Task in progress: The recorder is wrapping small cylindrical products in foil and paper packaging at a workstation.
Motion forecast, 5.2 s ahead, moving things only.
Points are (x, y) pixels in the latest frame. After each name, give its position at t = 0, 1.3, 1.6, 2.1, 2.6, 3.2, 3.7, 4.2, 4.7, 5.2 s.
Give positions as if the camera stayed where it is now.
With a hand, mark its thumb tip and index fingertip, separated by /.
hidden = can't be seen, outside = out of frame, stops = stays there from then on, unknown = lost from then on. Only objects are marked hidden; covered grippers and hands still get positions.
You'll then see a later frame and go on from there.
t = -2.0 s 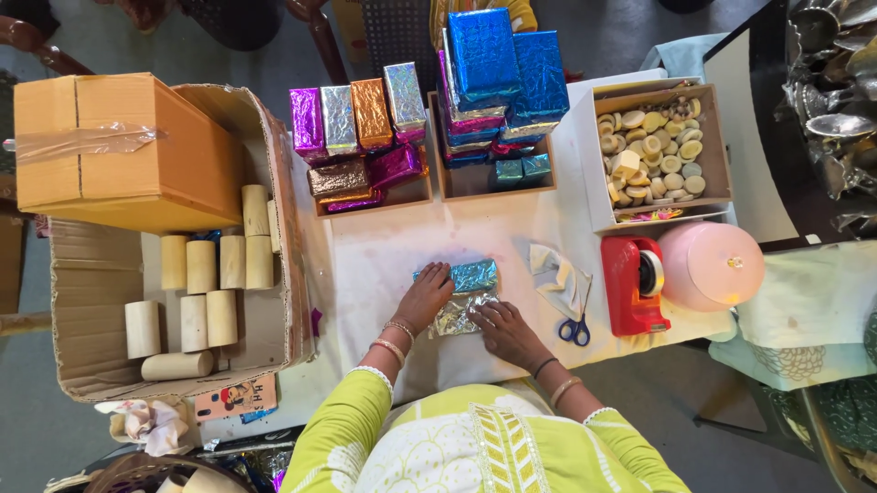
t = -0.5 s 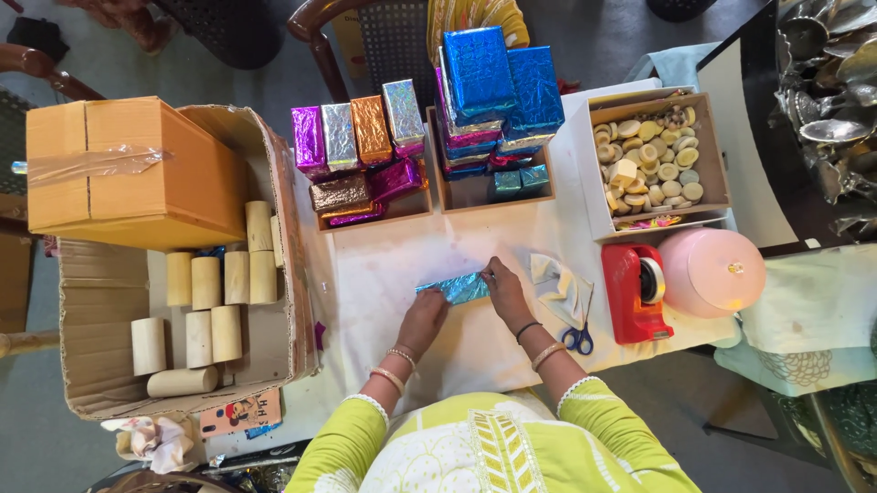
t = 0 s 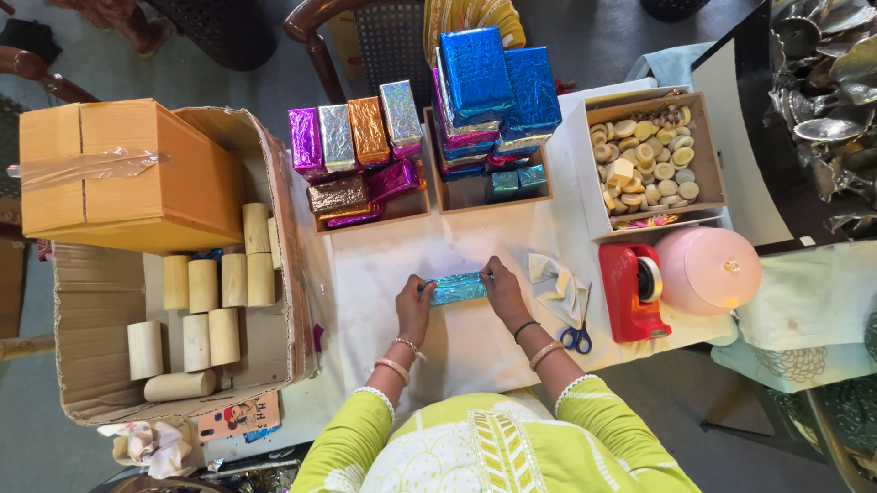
left hand: (434, 284)/(425, 289) (463, 293)/(460, 279) (464, 290)/(459, 283) (462, 287)/(458, 285) (456, 284)/(454, 279) (449, 294)/(473, 282) (452, 293)/(468, 281) (441, 292)/(442, 281) (449, 298)/(446, 287) (440, 290)/(434, 286)
right hand: (482, 273)/(488, 271) (483, 276)/(485, 270) (487, 277)/(480, 276) (481, 284)/(482, 278) (481, 275)/(492, 277) (486, 273)/(489, 273) (472, 282)/(475, 275) (469, 279)/(475, 272) (464, 281)/(469, 275) (465, 282)/(469, 276)

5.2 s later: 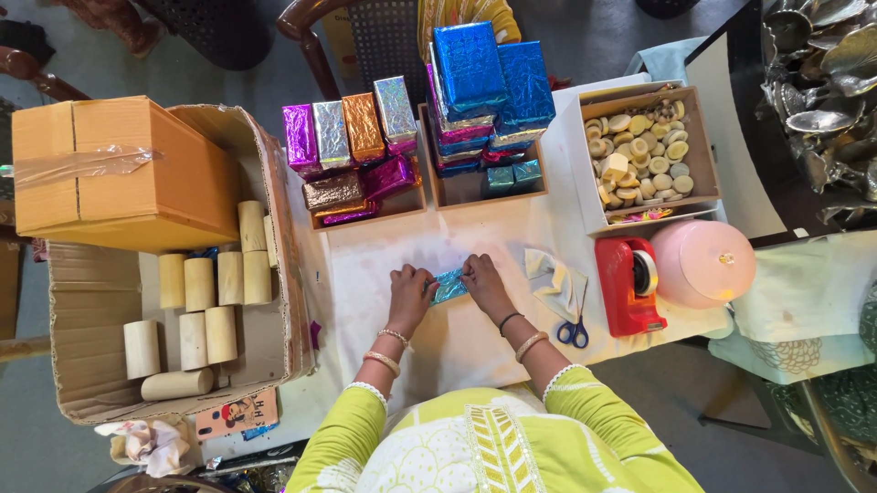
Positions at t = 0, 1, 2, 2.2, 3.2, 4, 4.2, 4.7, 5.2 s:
left hand: (436, 285)/(431, 281) (423, 288)/(425, 280) (429, 283)/(422, 287) (427, 283)/(417, 290) (452, 310)/(455, 283) stops
right hand: (462, 277)/(466, 271) (462, 276)/(466, 271) (455, 281)/(467, 271) (457, 279)/(466, 270) (459, 274)/(464, 268) (469, 271)/(475, 261) (472, 270)/(478, 259) (547, 274)/(554, 269) (666, 313)/(671, 310)

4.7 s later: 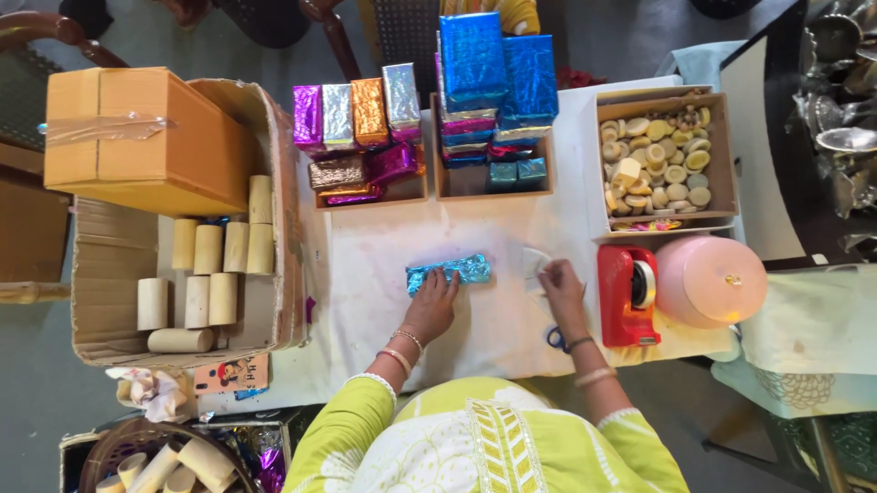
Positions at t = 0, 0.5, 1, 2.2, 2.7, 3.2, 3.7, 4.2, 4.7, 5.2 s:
small block in light-blue foil wrapper: (449, 273) (443, 269) (443, 271) (442, 271) (442, 278) (437, 283) (434, 283) (437, 283) (446, 281) (450, 277)
right hand: (540, 274)/(548, 270) (657, 324)/(662, 322) (635, 327)/(640, 324) (636, 343)/(641, 343) (559, 337)/(563, 335) (453, 277)/(458, 279) (446, 273)/(450, 274) (446, 271)/(447, 265) (458, 271)/(465, 260) (510, 278)/(514, 276)

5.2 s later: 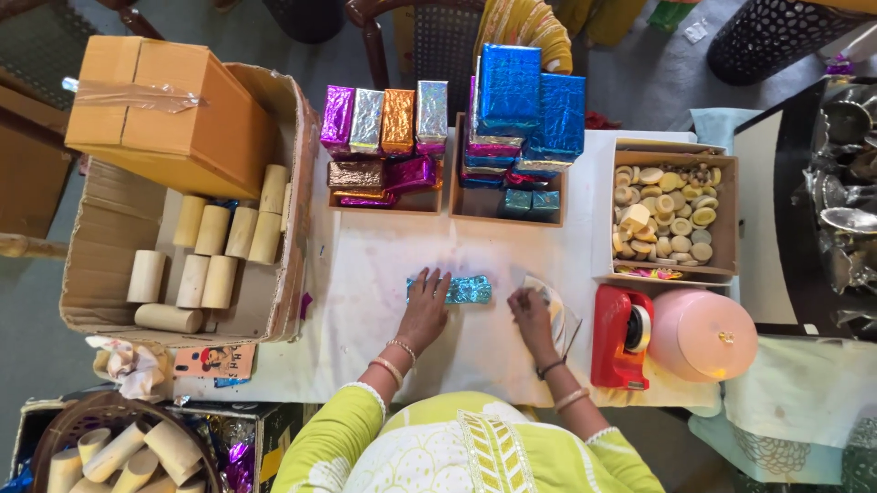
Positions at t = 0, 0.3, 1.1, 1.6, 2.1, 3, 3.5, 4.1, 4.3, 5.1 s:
small block in light-blue foil wrapper: (452, 289) (473, 274) (490, 278) (493, 278) (489, 279) (483, 277) (486, 274) stops
left hand: (443, 308)/(448, 274) (462, 298)/(453, 274) (491, 287)/(488, 266) (491, 284)/(487, 273) (490, 274)/(488, 271) (476, 276)/(469, 279) (482, 289)/(484, 280) (476, 299)/(487, 280) (475, 298)/(487, 282) (478, 292)/(488, 280)
right hand: (509, 299)/(514, 298) (487, 310)/(488, 296) (489, 290)/(493, 267) (499, 285)/(509, 268) (497, 291)/(499, 274) (492, 283)/(490, 269) (494, 280)/(499, 266) (496, 273)/(490, 267) (495, 277)/(490, 270) (499, 274)/(497, 266)

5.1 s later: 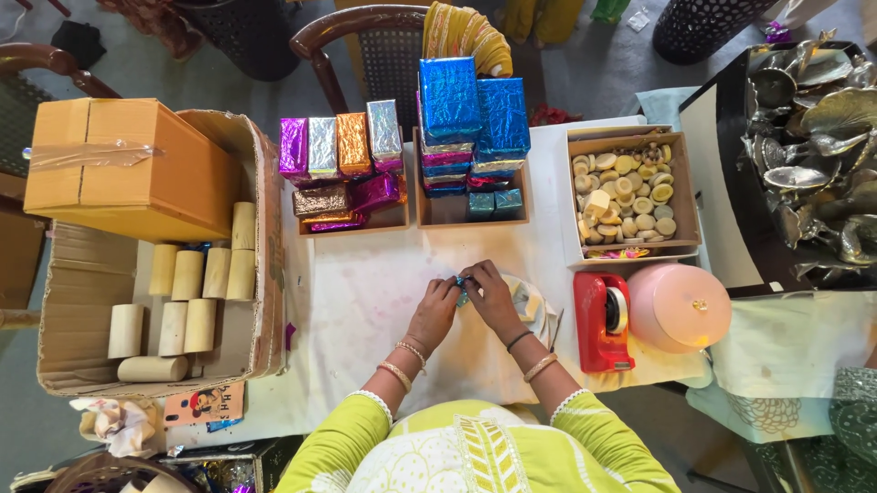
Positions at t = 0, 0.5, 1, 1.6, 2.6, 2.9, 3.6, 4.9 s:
right hand: (467, 282)/(464, 275) (466, 283)/(464, 276) (466, 286)/(468, 275) (466, 285)/(466, 279) (469, 299)/(466, 292) (465, 298)/(467, 283) (627, 347)/(630, 341) (624, 365)/(632, 367)

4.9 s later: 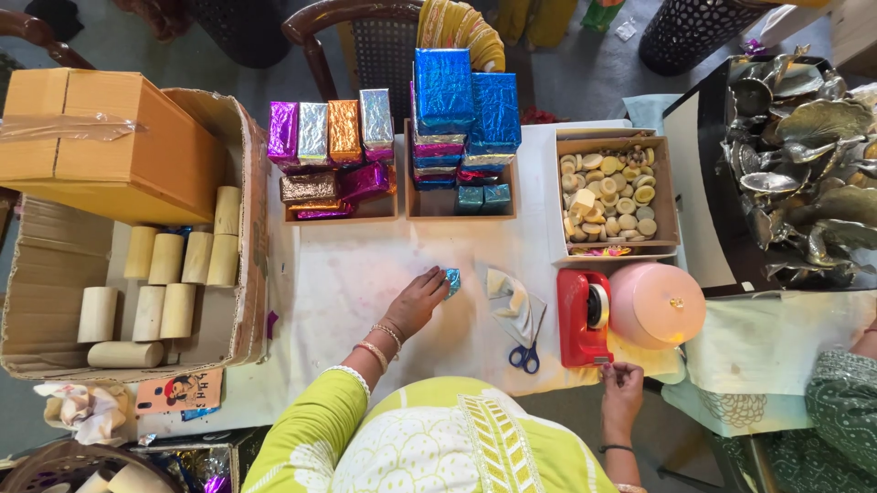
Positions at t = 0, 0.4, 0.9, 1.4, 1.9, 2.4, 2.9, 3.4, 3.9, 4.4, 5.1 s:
left hand: (427, 299)/(447, 283) (427, 298)/(446, 283) (429, 297)/(448, 281) (430, 296)/(446, 280) (430, 295)/(445, 283) (432, 296)/(445, 285) (447, 297)/(452, 267) (449, 275)/(441, 248) (451, 298)/(448, 271) (459, 286)/(458, 265) (460, 276)/(454, 270)
right hand: (608, 363)/(615, 365) (598, 365)/(601, 364) (509, 325)/(511, 324) (450, 272)/(453, 273) (451, 274)/(465, 264) (456, 281)/(460, 267) (473, 294)/(472, 273) (469, 309)/(469, 301) (468, 290)/(478, 257) (466, 289)/(465, 266) (466, 282)/(477, 256)

